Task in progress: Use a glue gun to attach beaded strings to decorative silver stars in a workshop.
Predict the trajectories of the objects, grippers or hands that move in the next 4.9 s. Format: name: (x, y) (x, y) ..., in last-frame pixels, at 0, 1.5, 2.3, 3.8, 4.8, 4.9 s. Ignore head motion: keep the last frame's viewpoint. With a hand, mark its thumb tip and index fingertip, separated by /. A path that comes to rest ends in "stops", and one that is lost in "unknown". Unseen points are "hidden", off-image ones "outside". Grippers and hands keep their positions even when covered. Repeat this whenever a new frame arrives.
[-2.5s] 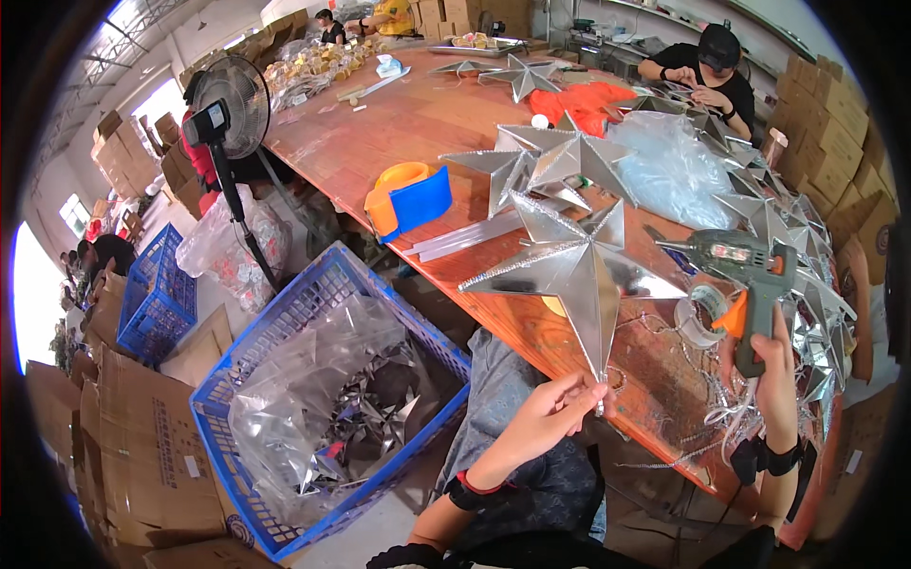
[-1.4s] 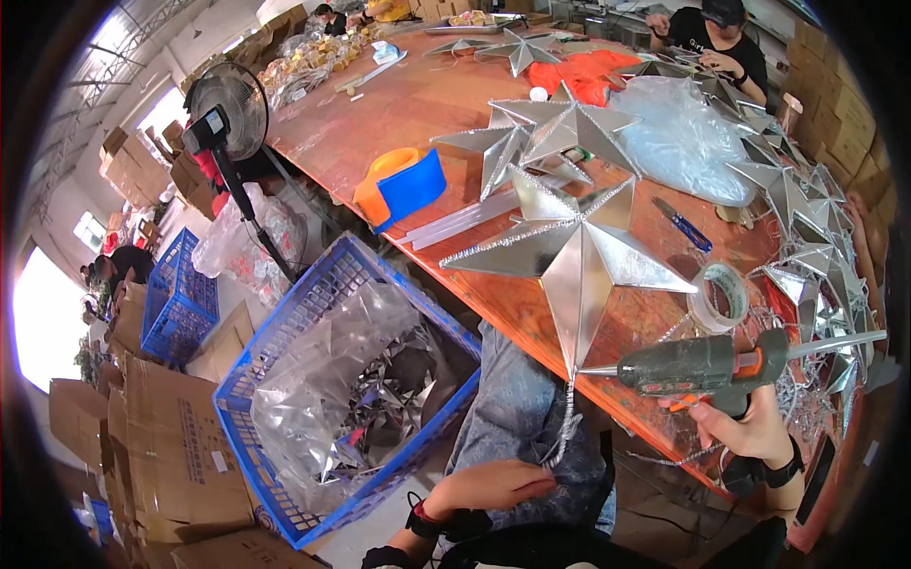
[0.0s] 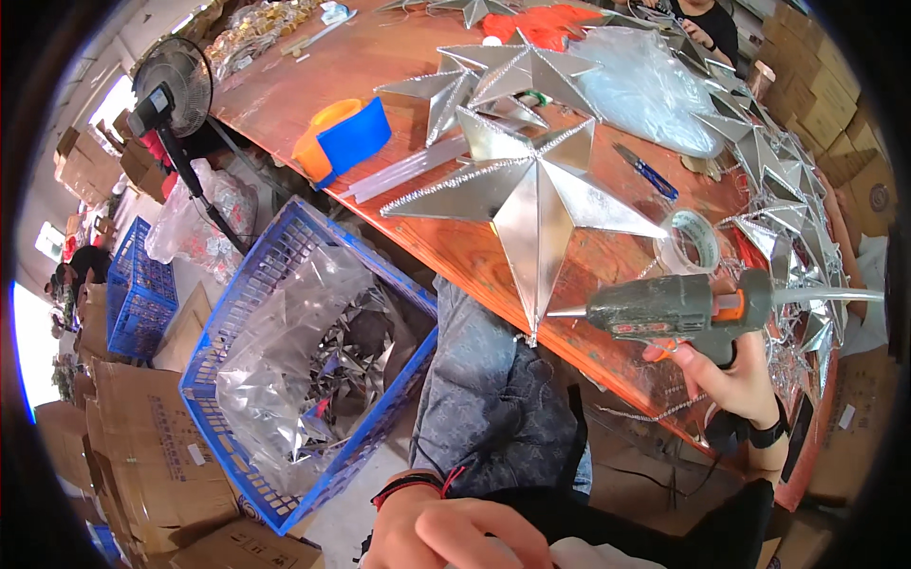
green hot glue gun: (680, 309) (669, 242) (665, 172) (704, 227) (692, 235) (692, 235)
silver beaded string: (530, 343) (546, 352) (552, 359) (532, 361) (520, 375) (522, 377)
left hand: outside (536, 365)/(539, 370) (535, 372)/(536, 373) (523, 395)/(523, 398) (528, 428)/(551, 405) (531, 431)/(552, 412)
right hand: (678, 353)/(688, 293) (677, 281)/(674, 273) (662, 218)/(656, 227) (718, 240)/(721, 248) (549, 450)/(550, 434) (552, 453)/(557, 437)

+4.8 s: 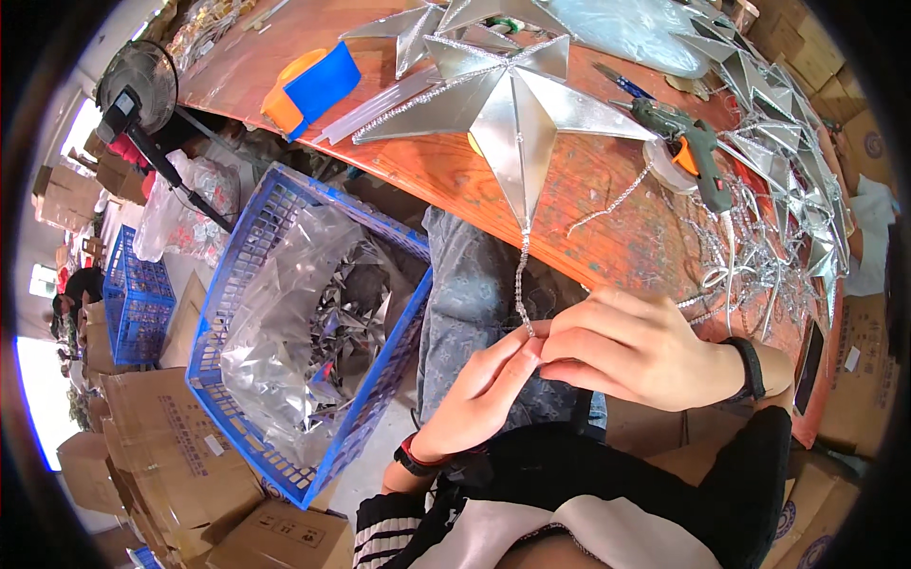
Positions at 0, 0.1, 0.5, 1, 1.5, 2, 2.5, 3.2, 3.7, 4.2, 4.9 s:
green hot glue gun: (683, 139) (683, 139) (683, 139) (683, 139) (683, 139) (683, 139) (683, 139) (683, 139) (682, 136) (682, 133) (788, 109)
silver star with beaded trim: (510, 80) (510, 80) (510, 80) (512, 82) (514, 82) (516, 82) (517, 82) (519, 79) (518, 70) (520, 76) (472, 66)
silver beaded string: (520, 292) (523, 293) (554, 328) (570, 169) (549, 143) (546, 150) (545, 150) (544, 150) (541, 151) (378, 142) (378, 142)
left hand: (535, 350)/(557, 325) (539, 354)/(560, 333) (467, 235)/(561, 238) (511, 197)/(563, 205) (488, 192)/(489, 180) (518, 126)/(516, 92) (520, 121)/(514, 91) (517, 122)/(519, 89) (518, 119)/(516, 83) (547, 218)/(482, 169) (459, 152)/(407, 133)
right hand: (561, 374)/(559, 353) (564, 376)/(568, 356) (628, 465)/(620, 445) (614, 33)/(611, 41) (521, 53)/(525, 55) (520, 68)/(520, 60) (519, 68)/(522, 60) (533, 67)/(527, 59) (576, 48)/(565, 38) (711, 169)/(724, 173) (781, 157)/(770, 148)

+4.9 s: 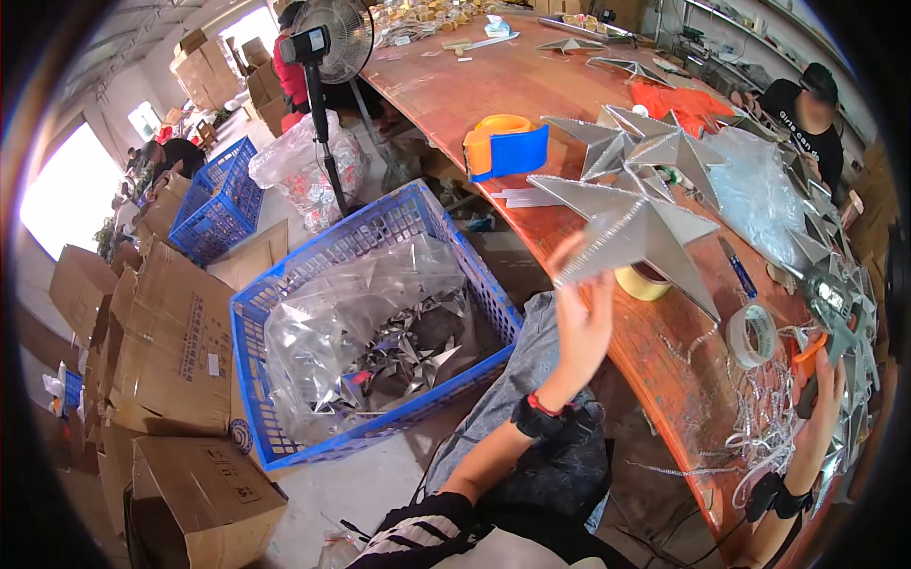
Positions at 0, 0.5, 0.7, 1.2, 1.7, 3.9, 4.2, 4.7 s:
green hot glue gun: (840, 316) (827, 327) (826, 332) (824, 334) (793, 335) (753, 259) (747, 248) (744, 252)
silver star with beaded trim: (643, 211) (610, 214) (615, 225) (639, 232) (664, 237) stops
silver beaded string: (695, 344) (695, 344) (695, 344) (695, 344) (695, 344) (614, 394) stops
left hand: (606, 270)/(577, 237) (538, 262)/(524, 231) (527, 261)/(519, 227) (531, 243)/(536, 211) (572, 245)/(576, 217) (588, 407)/(586, 413) stops
right hand: (822, 354)/(818, 346) (817, 375)/(819, 360) (814, 379)/(817, 365) (808, 378)/(809, 370) (775, 375)/(777, 357) (750, 304)/(742, 321) (753, 290)/(751, 309) (747, 296)/(748, 315)

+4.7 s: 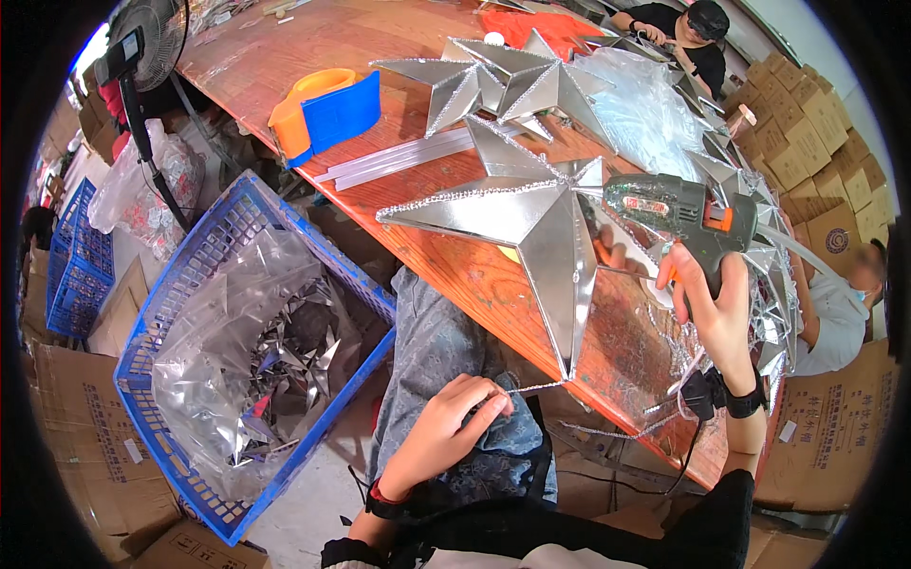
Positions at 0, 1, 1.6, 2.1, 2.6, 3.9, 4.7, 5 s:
green hot glue gun: (683, 212) (683, 255) (694, 260) stops
silver beaded string: (534, 388) (500, 396) (531, 406) (519, 449) (669, 438) (579, 290) stops
left hand: (502, 403)/(501, 407) (491, 438)/(488, 443) (542, 457)/(558, 446) (536, 473)/(579, 465) (529, 317)/(577, 323) (558, 253)/(568, 217) stops
right hand: (678, 252)/(678, 270) (697, 274)/(697, 278) (596, 489)/(576, 471) (615, 530)/(601, 528) (764, 496)/(781, 442) (575, 180)/(573, 177) (593, 192)/(590, 180) (596, 191)/(588, 179)

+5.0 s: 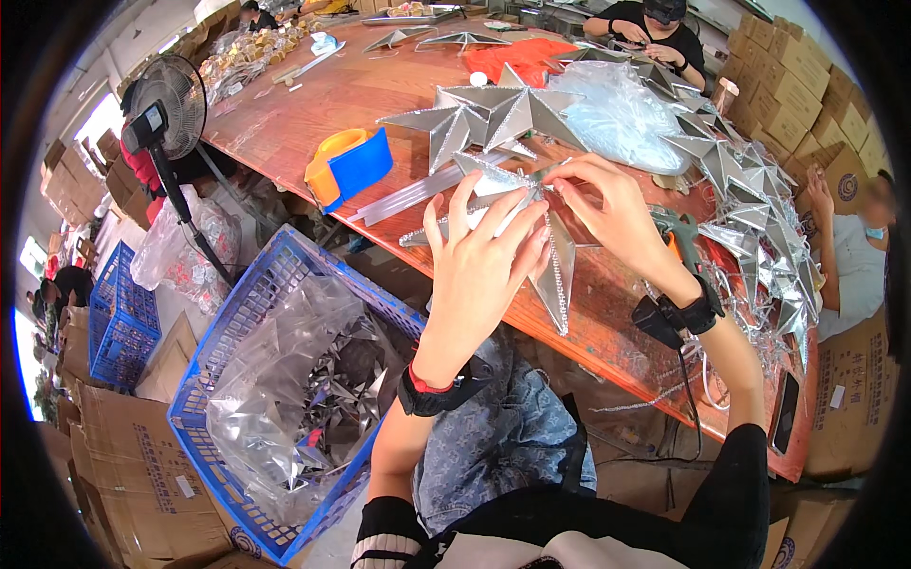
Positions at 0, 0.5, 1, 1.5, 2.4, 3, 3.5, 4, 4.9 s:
silver star with beaded trim: (539, 193) (540, 193) (539, 191) (539, 193) (538, 193) (518, 187) (429, 80) (415, 89) (415, 89)
left hand: (539, 237)/(540, 208) (542, 231)/(539, 206) (544, 230)/(540, 207) (485, 212)/(485, 185) (346, 285)/(353, 280) (340, 292)/(315, 284) (358, 279)/(338, 283) (342, 290)/(334, 275) (350, 275)/(349, 267)
right hand: (563, 187)/(556, 180) (567, 187)/(557, 178) (564, 193)/(555, 183) (643, 187)/(639, 200) (621, 231)/(614, 191) (590, 228)/(578, 157) (453, 106)/(471, 56) (487, 31)/(500, 35) (798, 223)/(795, 236)

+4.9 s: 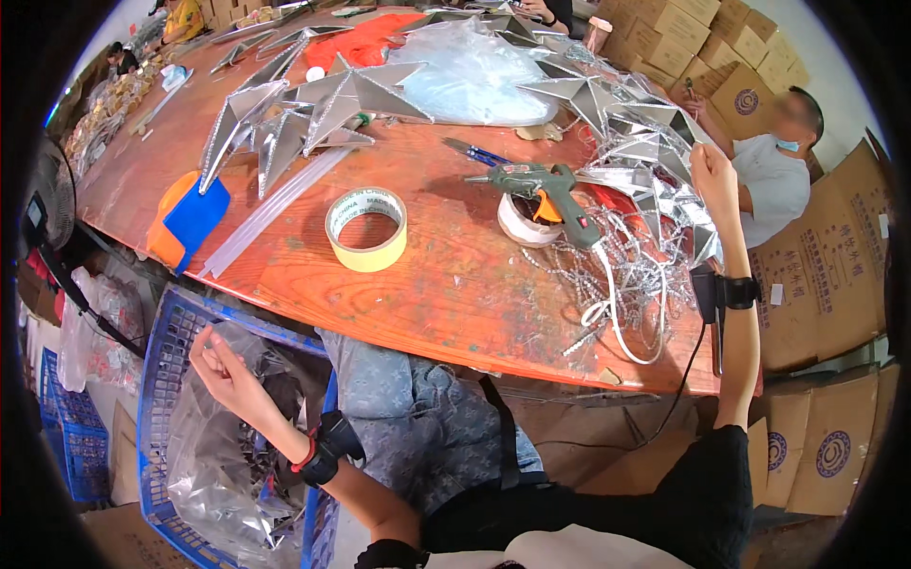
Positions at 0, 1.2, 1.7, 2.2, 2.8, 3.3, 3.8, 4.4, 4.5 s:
silver star with loose beaded strings: hidden (670, 127) (692, 57) (493, 57) (360, 201) (371, 191) stops
left hand: (214, 338)/(212, 329) (211, 345)/(213, 336) (212, 350)/(214, 337) (218, 337)/(221, 324) (313, 332)/(329, 335) (419, 340)/(433, 347) (442, 344)/(455, 348) (446, 345)/(462, 345) (445, 346)/(463, 347)
right hand: (694, 145)/(692, 158) (661, 138)/(675, 124) (702, 101)/(717, 80) (600, 123)/(568, 98) (454, 199)/(441, 204) (533, 178)/(534, 175) (553, 190)/(554, 210) (584, 167)/(593, 187) (568, 187)/(581, 199)

